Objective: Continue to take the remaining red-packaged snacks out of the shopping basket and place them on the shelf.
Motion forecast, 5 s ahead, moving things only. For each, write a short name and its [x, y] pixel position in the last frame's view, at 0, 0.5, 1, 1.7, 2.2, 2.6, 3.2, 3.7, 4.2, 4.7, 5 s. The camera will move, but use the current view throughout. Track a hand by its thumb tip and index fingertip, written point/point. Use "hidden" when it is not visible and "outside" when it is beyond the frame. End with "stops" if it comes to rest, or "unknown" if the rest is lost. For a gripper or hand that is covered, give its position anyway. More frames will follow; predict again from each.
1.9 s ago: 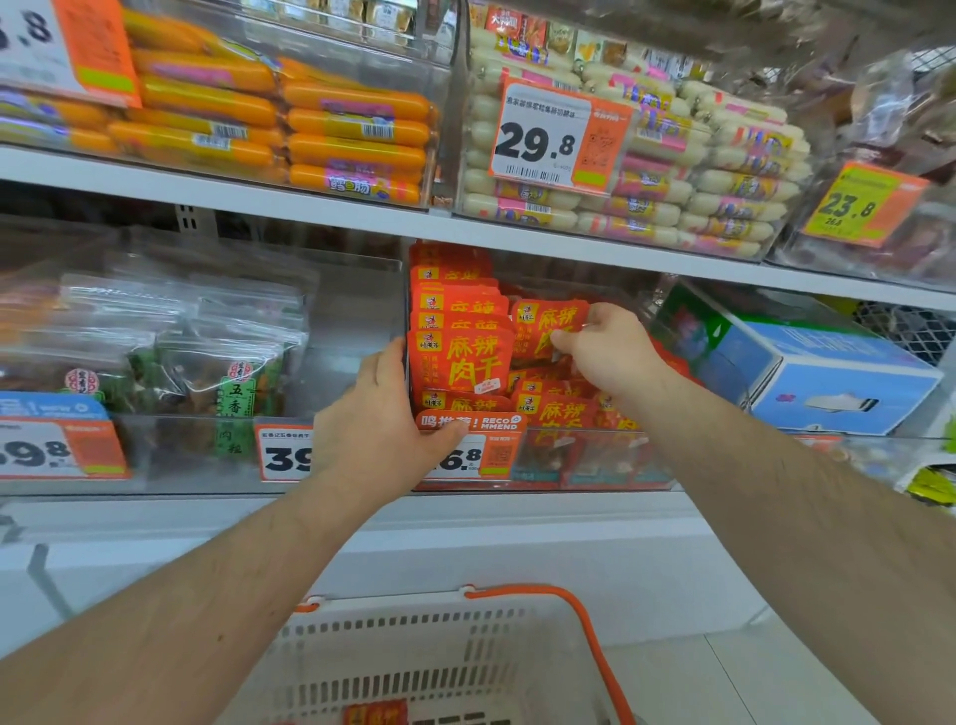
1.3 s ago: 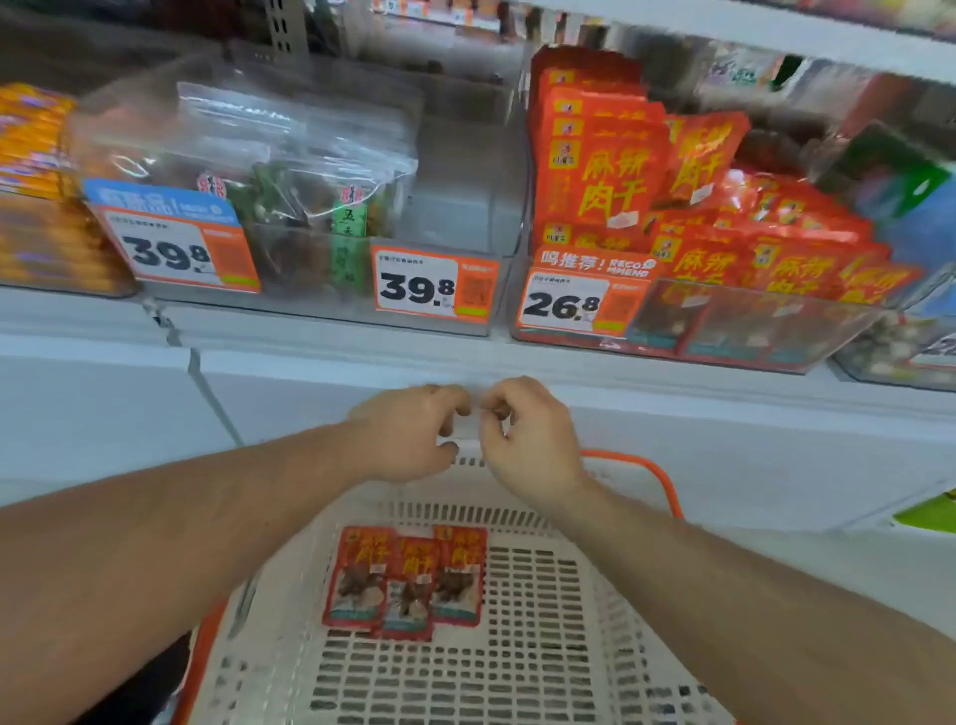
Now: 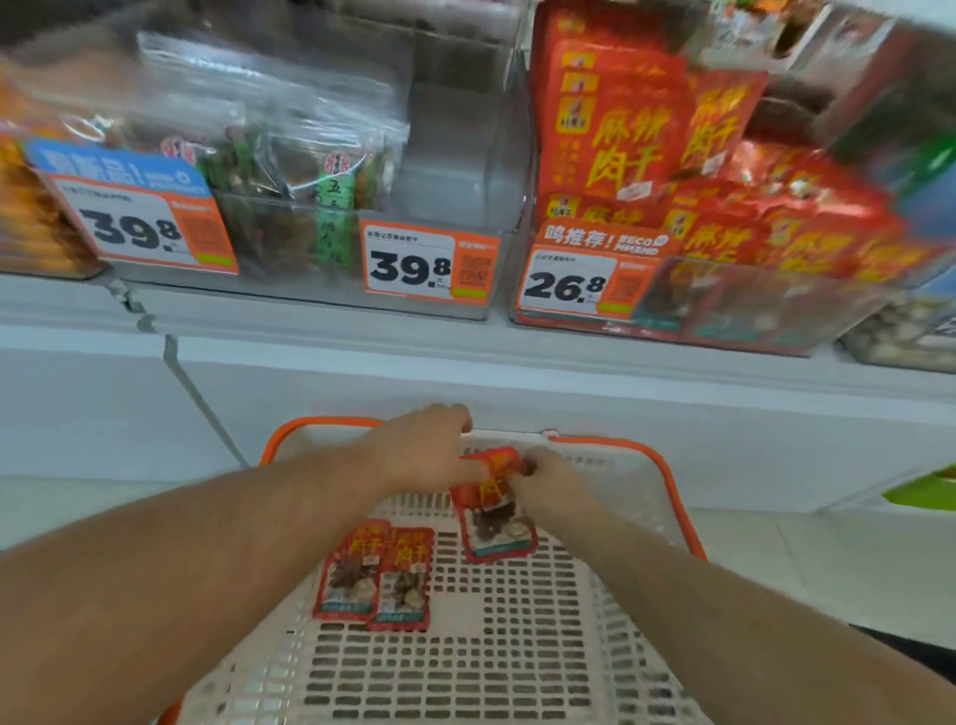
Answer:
red snack packet: [494, 504] [614, 366] outside [767, 97] [759, 126] [771, 127] hidden hidden [760, 120] stops
red snack packet: [403, 577] [403, 577] [403, 577] [403, 577] [403, 577] [403, 577] [403, 577] [387, 565] [472, 506] [604, 401] [826, 183]
left hand: [494, 463]/[473, 423] [593, 345]/[578, 336] [588, 272]/[595, 181] [563, 289]/[586, 204] [561, 289]/[585, 207] [575, 321]/[606, 268] [398, 477]/[418, 459] [401, 505]/[415, 492] [457, 488]/[444, 450] [583, 377]/[571, 358] [677, 249]/[668, 185]
right hand: [510, 470]/[502, 473] [602, 342]/[603, 330] outside [759, 87]/[744, 116] [734, 104]/[732, 131] [757, 138]/[821, 110] [441, 539]/[455, 543] [409, 567]/[407, 574] [496, 490]/[483, 484] [608, 373]/[613, 367] [777, 195]/[809, 194]

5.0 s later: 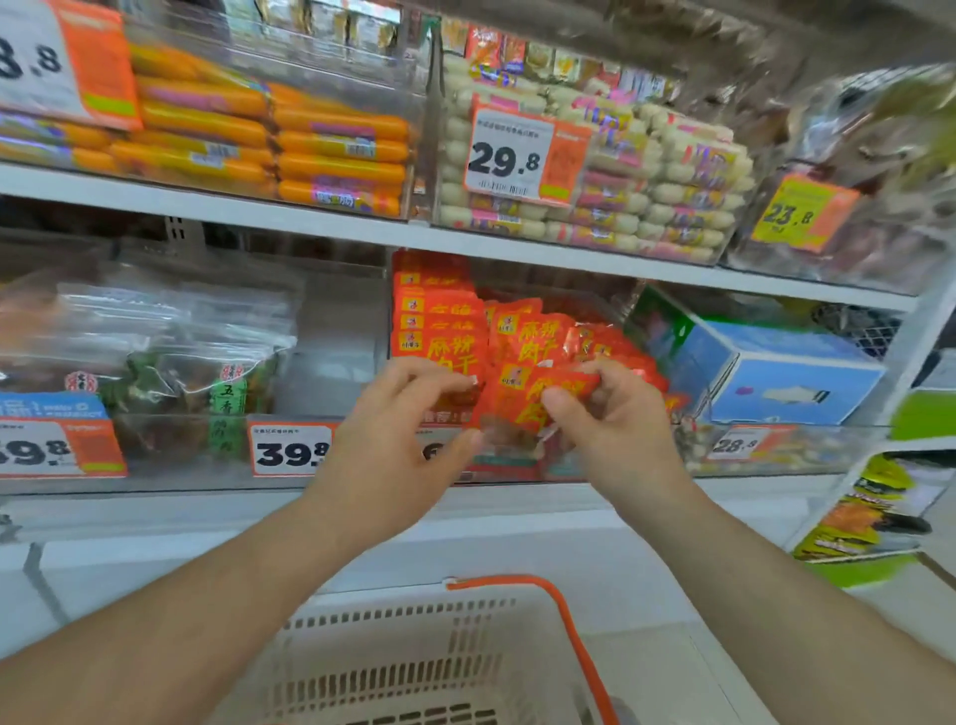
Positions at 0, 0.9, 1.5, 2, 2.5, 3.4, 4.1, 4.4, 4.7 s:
red snack packet: [530, 407] [536, 358] [541, 358] [530, 355] stops
red snack packet: outside outside outside outside outside [339, 640] [534, 507] [613, 362] [563, 368]
left hand: [479, 436]/[472, 389] [431, 482]/[442, 412] [419, 504]/[445, 450] [291, 672]/[307, 636] [265, 705]/[279, 681] [356, 605]/[350, 583] [517, 474]/[522, 470] [497, 464]/[501, 424] [488, 476]/[497, 427]
right hand: [542, 390]/[555, 393] [544, 338]/[551, 344] [563, 345]/[587, 319] [320, 686]/[317, 695] outside [379, 682]/[367, 661] [528, 478]/[535, 466] [630, 335]/[633, 339] [574, 331]/[570, 328]

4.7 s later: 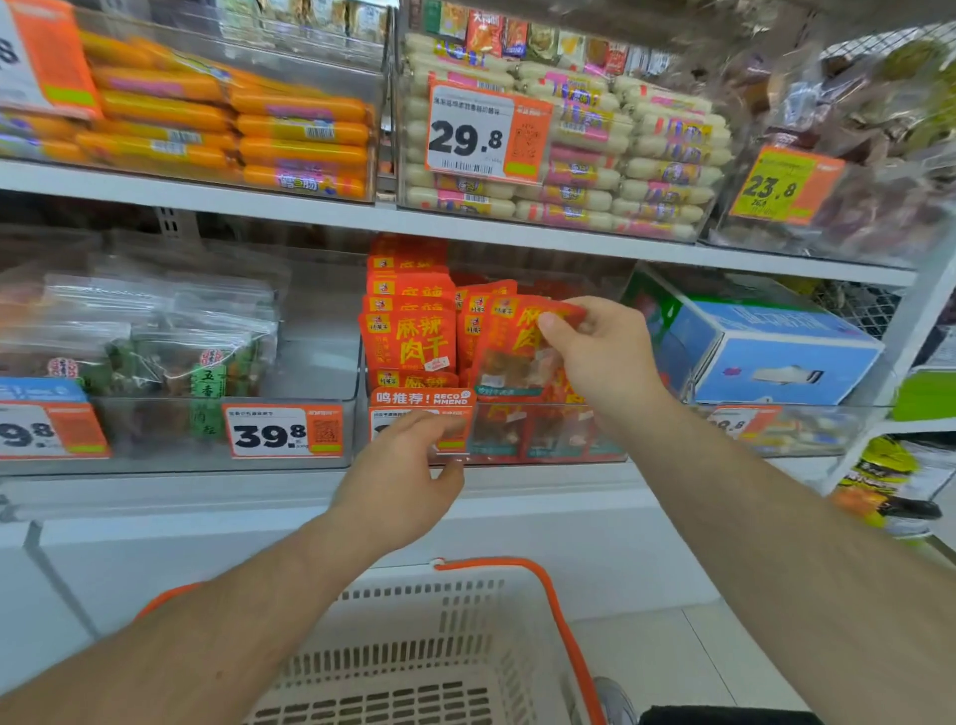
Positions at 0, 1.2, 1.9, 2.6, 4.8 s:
red snack packet: [523, 347] [506, 358] [497, 361] stops
left hand: [458, 457]/[468, 409] [482, 436]/[473, 355] [455, 318]/[434, 237] [464, 336]/[423, 246] [582, 365]/[556, 352]
right hand: [542, 311]/[540, 309] [513, 329]/[523, 323] [451, 282]/[474, 296] [461, 286]/[487, 269] [592, 320]/[583, 324]

